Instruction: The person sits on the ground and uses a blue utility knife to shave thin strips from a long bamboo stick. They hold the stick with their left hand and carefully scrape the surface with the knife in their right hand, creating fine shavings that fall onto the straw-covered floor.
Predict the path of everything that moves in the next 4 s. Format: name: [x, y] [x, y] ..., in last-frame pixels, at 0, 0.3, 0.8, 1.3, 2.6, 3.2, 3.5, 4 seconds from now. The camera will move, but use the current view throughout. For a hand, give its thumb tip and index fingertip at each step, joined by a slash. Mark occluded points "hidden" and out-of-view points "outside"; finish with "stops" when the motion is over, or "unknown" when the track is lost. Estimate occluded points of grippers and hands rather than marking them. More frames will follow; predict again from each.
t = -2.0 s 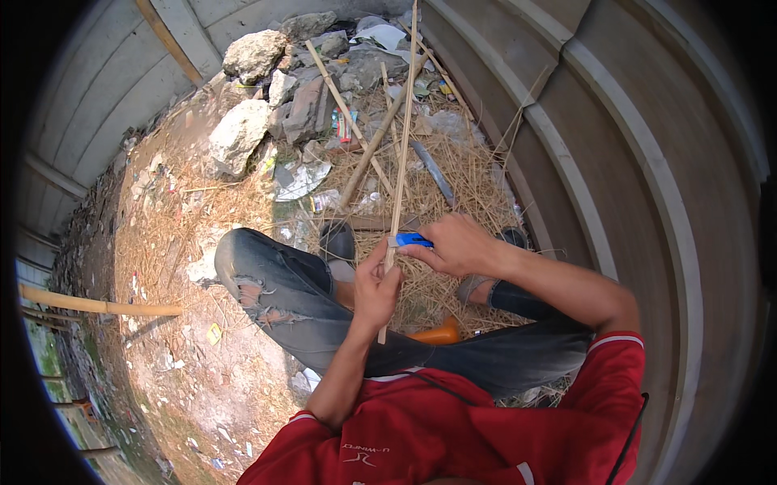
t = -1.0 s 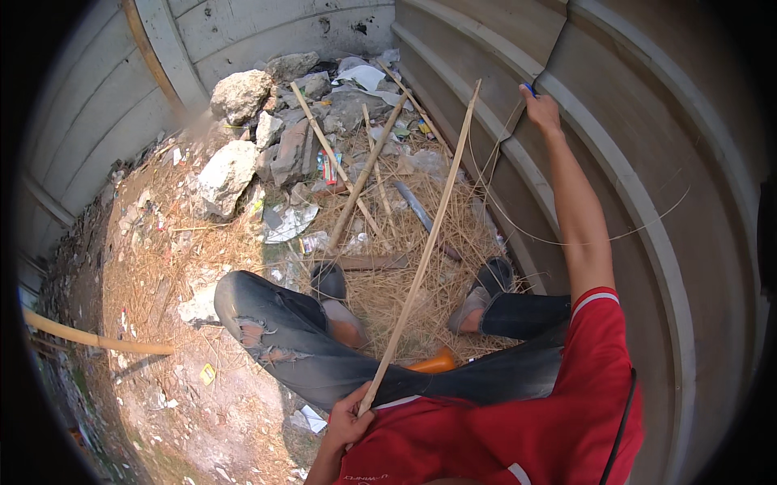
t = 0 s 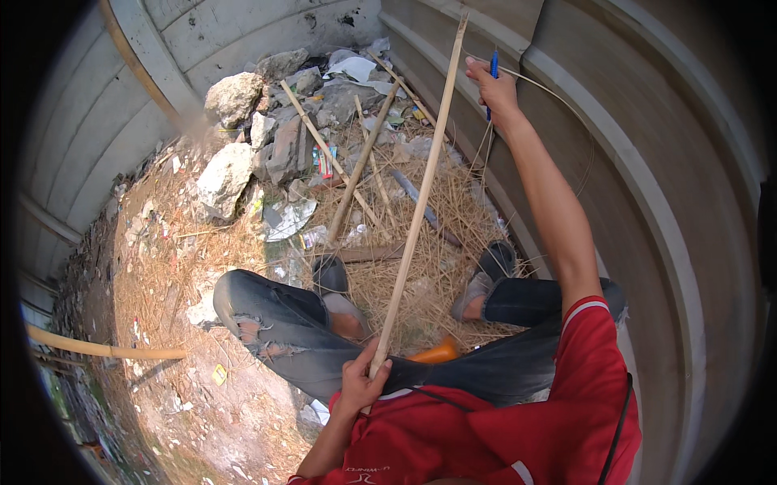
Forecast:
long bamboo strip: [421, 206] [422, 202] [408, 198] [349, 211] [386, 214] [371, 203] [377, 210] [430, 236]
blue utility knife: [493, 78] [498, 34] [565, 5] [439, 195] [420, 193] [391, 263] [398, 187] [490, 99]
left hand: [388, 363]/[377, 337] [386, 374]/[375, 348] [370, 387]/[365, 364] [369, 353]/[359, 328] [396, 312]/[385, 287] [379, 298]/[369, 270] [378, 325]/[365, 298] [376, 395]/[368, 370]
right hand: [467, 61]/[471, 66] [476, 36]/[479, 39] outside/[548, 4] [434, 215]/[462, 209] [413, 200]/[433, 201] [383, 270]/[406, 263] [387, 196]/[411, 204] [481, 92]/[498, 109]

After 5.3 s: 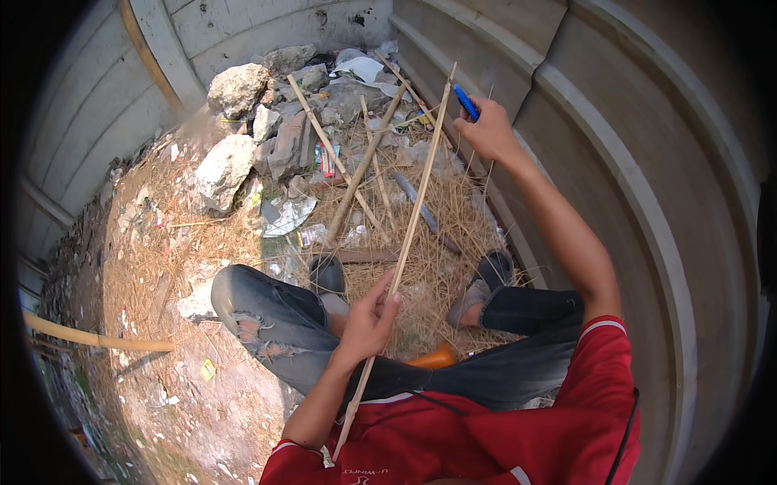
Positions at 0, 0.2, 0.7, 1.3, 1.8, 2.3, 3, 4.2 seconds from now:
long bamboo strip: [407, 246] [407, 245] [412, 228] [372, 224] [402, 249] [380, 247] [387, 286] [398, 310]
blue utility knife: [466, 104] [468, 113] [465, 115] [459, 154] [456, 134] [416, 178] [496, 123] [467, 110]
left hand: [399, 299]/[393, 272] [393, 304]/[391, 274] [389, 321]/[380, 286] [375, 235]/[382, 213] [403, 258]/[398, 233] [391, 246]/[386, 227] [390, 310]/[397, 294] [397, 335]/[399, 316]
right hand: [458, 119]/[466, 119] [447, 111]/[451, 117] [442, 110]/[441, 102] [426, 166]/[425, 168] [465, 146]/[467, 145] [440, 185]/[437, 184] [498, 138]/[500, 136] [474, 125]/[476, 124]

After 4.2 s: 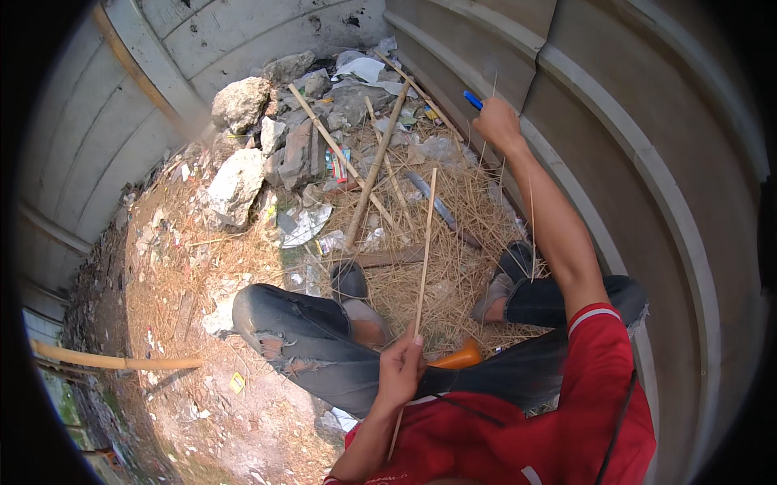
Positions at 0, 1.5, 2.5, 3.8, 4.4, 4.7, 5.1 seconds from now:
long bamboo strip: [419, 313] [399, 280] [388, 268] [412, 284] [441, 295] [405, 269] [78, 268]
blue utility knife: [475, 102] [423, 181] [404, 212] [436, 199] [473, 137] [489, 136] [462, 161]
left hand: [419, 338]/[421, 318] [408, 303]/[395, 279] [398, 291]/[399, 269] [413, 294]/[420, 279] [443, 326]/[443, 300] [409, 302]/[403, 270] [52, 196]/[35, 205]
right hand: [484, 117]/[485, 115] [445, 176]/[445, 178] [428, 201]/[429, 203] [451, 208]/[454, 207] [486, 159]/[486, 154] [481, 155]/[487, 154] [441, 177]/[445, 183]

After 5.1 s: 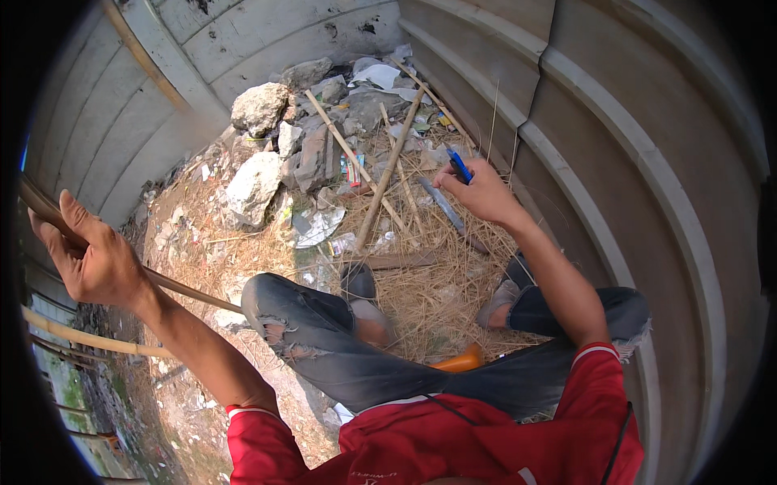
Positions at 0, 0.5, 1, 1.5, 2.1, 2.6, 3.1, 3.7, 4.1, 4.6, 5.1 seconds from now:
long bamboo strip: [103, 252] [134, 185] [372, 251] [404, 196] [379, 192] [411, 224] [371, 193] [393, 166] [403, 167] [401, 176] [384, 204]
blue utility knife: [460, 167] [420, 220] [405, 213] [417, 121] [402, 267] [435, 181] [389, 217] [394, 180] [403, 166] [402, 178] [398, 221]
left hand: [83, 192]/[65, 198] [115, 200]/[124, 179] [371, 260]/[366, 239] [403, 313]/[413, 296] [403, 294]/[405, 281] [419, 328]/[424, 315] [400, 293]/[400, 280] [403, 298]/[393, 277] [395, 312]/[391, 298] [401, 314]/[399, 311] [347, 266]/[341, 258]
right hand: [439, 183]/[445, 188] [394, 241]/[401, 242] [384, 203]/[396, 221] [392, 130]/[403, 147] [419, 269]/[423, 266] [451, 193]/[453, 192] [372, 232]/[388, 237] [382, 189]/[398, 189] [394, 174]/[409, 179] [393, 184]/[409, 191] [391, 232]/[406, 230]

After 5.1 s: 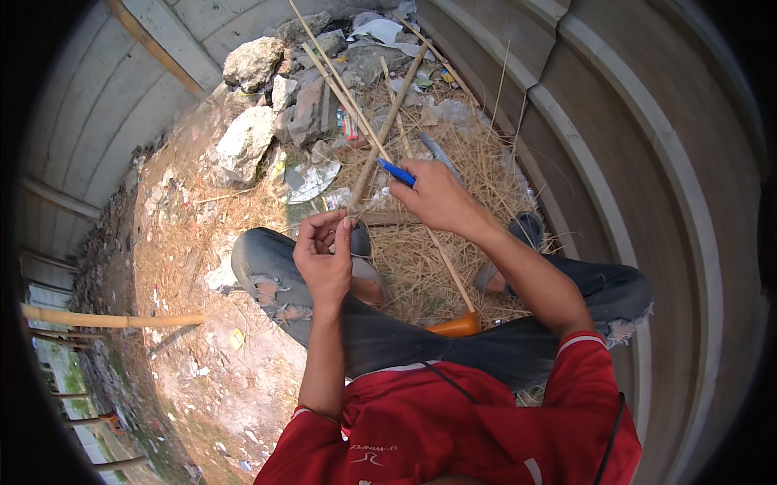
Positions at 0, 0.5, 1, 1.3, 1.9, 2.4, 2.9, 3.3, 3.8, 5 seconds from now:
long bamboo strip: [384, 155] [402, 125] [400, 118] [383, 119] [378, 120] [367, 129] [380, 130] [438, 167] [387, 133] [402, 135]
blue utility knife: [398, 173] [401, 146] [400, 147] [390, 165] [390, 215] [420, 189] [397, 208] [454, 102] [414, 181] [415, 176]
left hand: [341, 222]/[335, 213] [411, 258]/[420, 242] [417, 254]/[416, 247] [405, 245]/[411, 259] [377, 237]/[384, 250] [373, 247]/[386, 265] [387, 244]/[388, 259] [417, 312]/[417, 322] [390, 263]/[398, 267] [395, 267]/[392, 252]
right hand: [391, 186]/[406, 184] [390, 152]/[407, 156] [392, 151]/[411, 154] [376, 172]/[397, 171] [410, 211]/[415, 211] [438, 196]/[441, 195] [417, 202]/[421, 202] [467, 117]/[469, 115] [436, 185]/[440, 183] [433, 182]/[440, 184]

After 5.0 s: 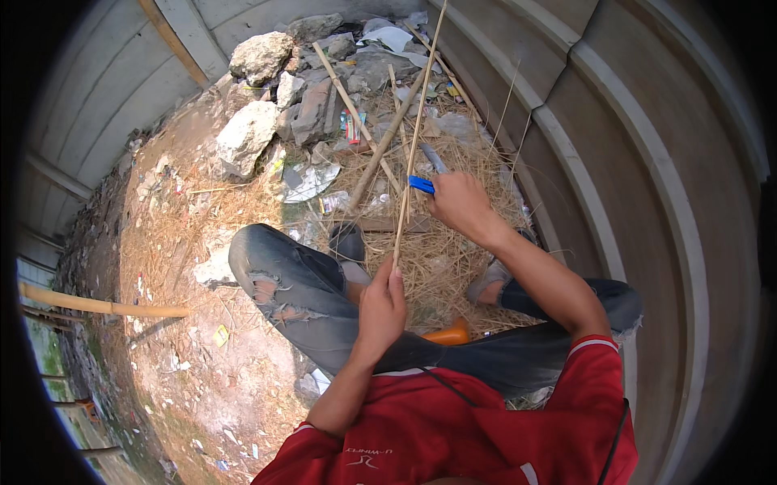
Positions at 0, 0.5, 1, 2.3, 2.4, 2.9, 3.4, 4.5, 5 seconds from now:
long bamboo strip: [414, 143] [405, 126] [432, 161] [467, 184] [466, 176] [403, 137] [407, 132] [440, 163] [411, 137]
blue utility knife: [421, 184] [403, 233] [437, 182] [542, 85] [556, 74] [435, 190] [408, 214] [536, 56] [464, 134]
left hand: [398, 272]/[394, 257] [393, 249]/[393, 241] [409, 281]/[405, 265] [392, 352]/[390, 332] [391, 353]/[389, 335] [399, 272]/[416, 261] [391, 268]/[401, 271] [391, 340]/[403, 343] [391, 277]/[405, 264]
right hand: [439, 192]/[444, 194] [423, 236]/[426, 236] [452, 192]/[454, 192] [548, 99]/[549, 99] [560, 91]/[562, 90] [451, 194]/[454, 192] [428, 207]/[434, 208] [536, 75]/[541, 74] [469, 148]/[479, 152]

